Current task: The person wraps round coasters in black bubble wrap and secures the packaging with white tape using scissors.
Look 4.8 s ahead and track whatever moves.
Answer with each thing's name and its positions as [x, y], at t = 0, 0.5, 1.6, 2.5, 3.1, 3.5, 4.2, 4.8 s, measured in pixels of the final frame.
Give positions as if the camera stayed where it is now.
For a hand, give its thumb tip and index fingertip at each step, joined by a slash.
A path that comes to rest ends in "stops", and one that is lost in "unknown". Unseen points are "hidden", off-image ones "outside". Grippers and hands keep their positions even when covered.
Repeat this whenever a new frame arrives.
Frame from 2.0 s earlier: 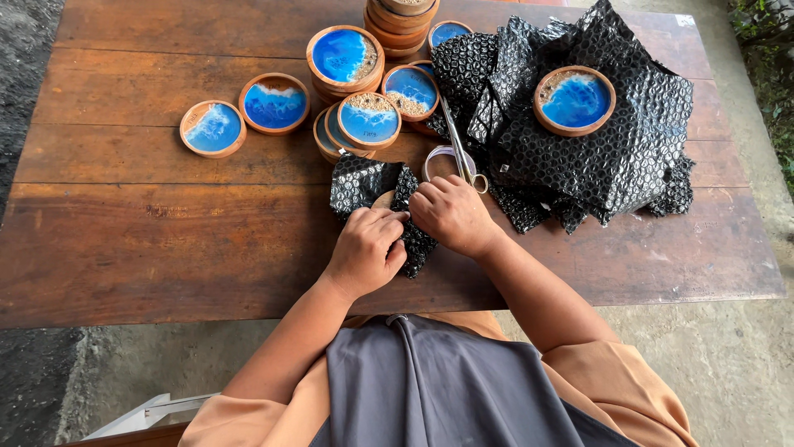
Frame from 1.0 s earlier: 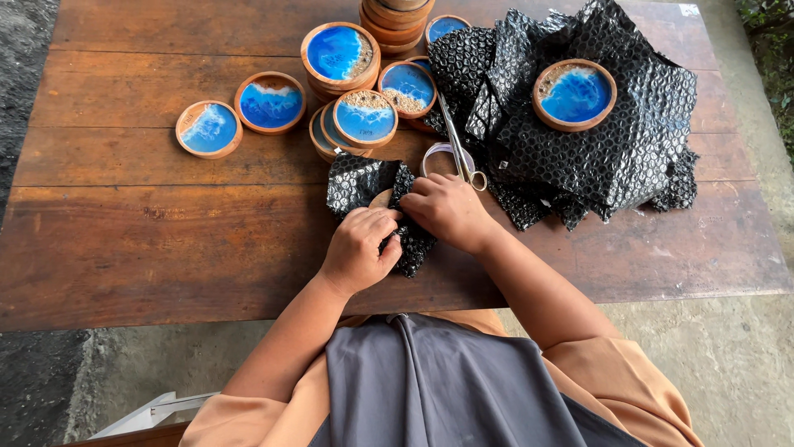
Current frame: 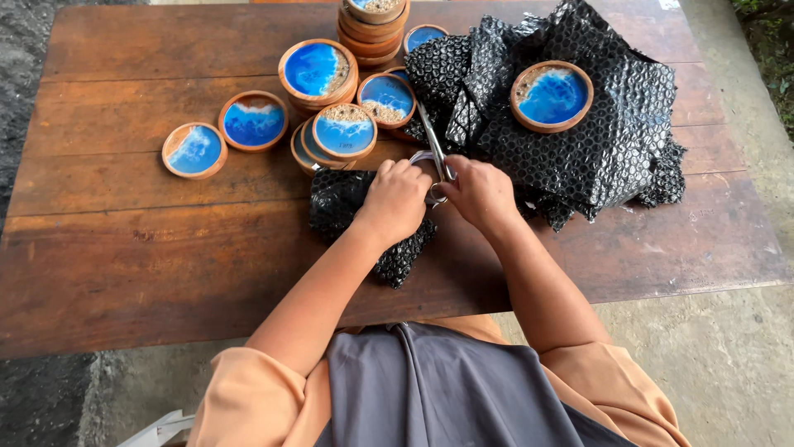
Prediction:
silver scissors with gold handles: [435, 149] [437, 148] [423, 142] [421, 139] [426, 138] [433, 136] [425, 135] [417, 146]
white tape roll: [429, 171] [428, 170] [383, 126] [383, 131] [385, 131] [387, 137] [425, 181] [425, 181]
left hand: [419, 199]/[423, 192] [426, 199]/[427, 194] [384, 145]/[385, 134] [389, 151]/[390, 138] [390, 151]/[390, 138] [401, 156]/[402, 141] [399, 157]/[399, 153] [374, 139]/[372, 140]
right hand: [439, 188]/[447, 163] [442, 192]/[452, 179] [452, 184]/[468, 137] [457, 169]/[472, 138] [463, 158]/[473, 142] [464, 158]/[474, 150] [460, 165]/[471, 139] [459, 163]/[463, 143]

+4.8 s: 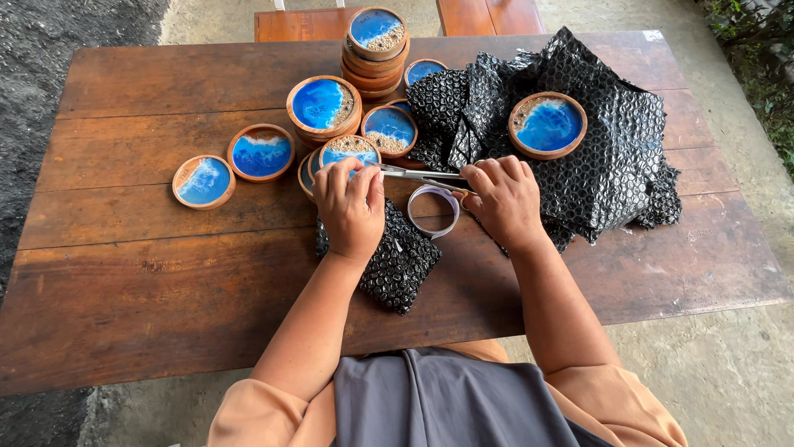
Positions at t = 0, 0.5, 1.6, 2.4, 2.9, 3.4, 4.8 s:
left hand: [378, 170]/[376, 171] [362, 168]/[363, 174] [411, 188]/[408, 191] [403, 185]/[402, 194] [421, 197]/[415, 200] [381, 243]/[378, 232] [389, 240]/[380, 240]
right hand: [460, 190]/[463, 172] [456, 209]/[463, 188] [435, 195]/[435, 187] [432, 193]/[430, 192] [432, 195]/[433, 199] [416, 208]/[406, 208] [393, 235]/[403, 234]

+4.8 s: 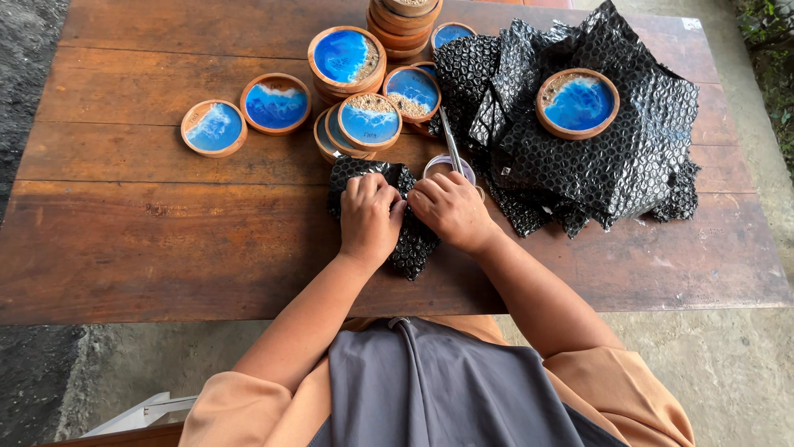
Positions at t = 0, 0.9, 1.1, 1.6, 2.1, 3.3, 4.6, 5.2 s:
left hand: [402, 207]/[393, 206] [400, 205]/[393, 206] [398, 203]/[393, 205] [350, 184]/[348, 183] [355, 185]/[354, 180] [407, 233]/[402, 200] [411, 228]/[407, 231] [410, 232]/[406, 229]
right hand: [409, 200]/[418, 200] [423, 209]/[417, 206] [423, 211]/[416, 205] [435, 185]/[429, 184] [404, 232]/[402, 217] [416, 212]/[420, 209] [430, 228]/[429, 216] [434, 226]/[439, 221]

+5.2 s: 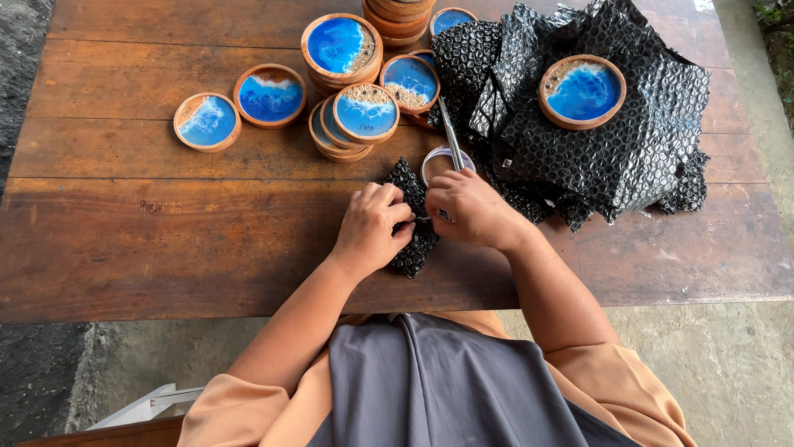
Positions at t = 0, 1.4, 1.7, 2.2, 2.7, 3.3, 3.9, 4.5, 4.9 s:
silver scissors with gold handles: [453, 144] [456, 147] [464, 145] [427, 190] [543, 124] [538, 130] [460, 141] [482, 166] [480, 171]
white tape roll: [447, 166] [447, 166] [447, 166] [449, 172] [448, 151] [442, 159] [430, 162] [428, 168] [429, 173]
left hand: [409, 226]/[404, 223] [429, 262]/[414, 225] [423, 264]/[414, 223] [431, 260]/[410, 221] [427, 202]/[425, 189] [460, 188]/[437, 153] [443, 187]/[431, 149] [438, 193]/[429, 151] [440, 199]/[434, 157]
right hand: [433, 221]/[438, 216] [452, 191]/[470, 180] [461, 188]/[471, 171] [463, 197]/[460, 177] [467, 154]/[487, 143] [453, 162]/[473, 153] [483, 193]/[486, 158] [520, 201]/[517, 175] [518, 202]/[517, 182]

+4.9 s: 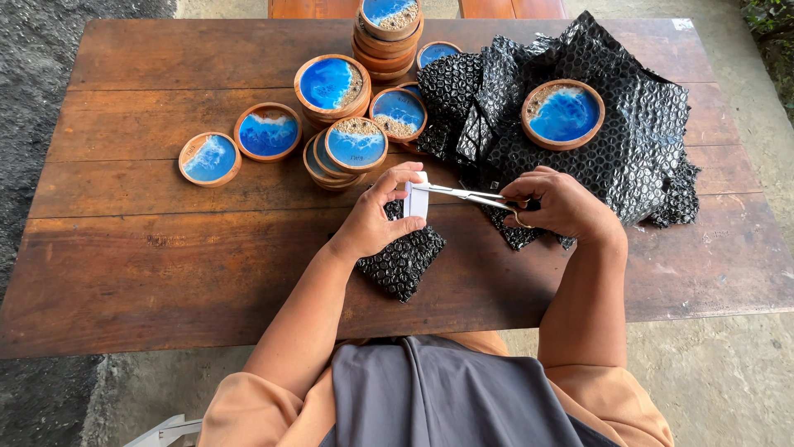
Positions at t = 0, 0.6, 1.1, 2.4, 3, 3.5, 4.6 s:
silver scissors with gold handles: [463, 194] [464, 195] [466, 197] [470, 143] [433, 173] [424, 179] [456, 162]
white tape roll: [416, 197] [416, 201] [417, 201] [450, 204] [433, 192] stops
left hand: [429, 222]/[421, 182] [429, 225]/[423, 186] [430, 227]/[425, 187] [470, 240]/[486, 192] [394, 167]/[396, 163] [379, 164]/[378, 171] [396, 200]/[407, 186]
right hand: [507, 222]/[504, 202] [506, 221]/[504, 203] [511, 212]/[505, 205] [504, 189]/[500, 165] [478, 192]/[473, 169] [477, 199]/[467, 175] [454, 193]/[455, 189]

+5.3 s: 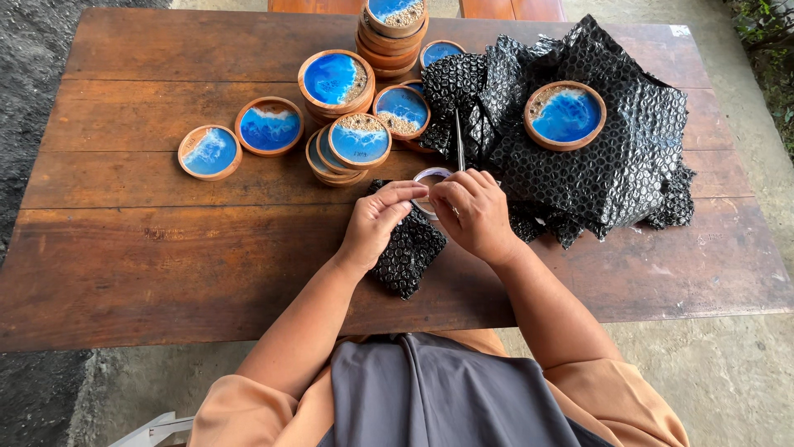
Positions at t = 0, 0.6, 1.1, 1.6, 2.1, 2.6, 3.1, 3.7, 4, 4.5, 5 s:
left hand: [412, 205]/[429, 190] [366, 229]/[335, 171] [381, 221]/[384, 209] [423, 273]/[398, 236] [420, 276]/[407, 245] [411, 266]/[408, 247] [406, 264]/[408, 244] [406, 264]/[408, 245] [405, 263]/[409, 244] [370, 245]/[361, 213] [403, 260]/[397, 236]
right hand: [433, 196]/[436, 196] [403, 231]/[395, 194] [402, 233]/[393, 183] [414, 226]/[400, 175] [420, 230]/[426, 228] [409, 245]/[422, 237] [407, 245]/[417, 227] [409, 242]/[419, 231] [413, 252]/[420, 240] [421, 219]/[425, 214] [431, 254]/[428, 253]

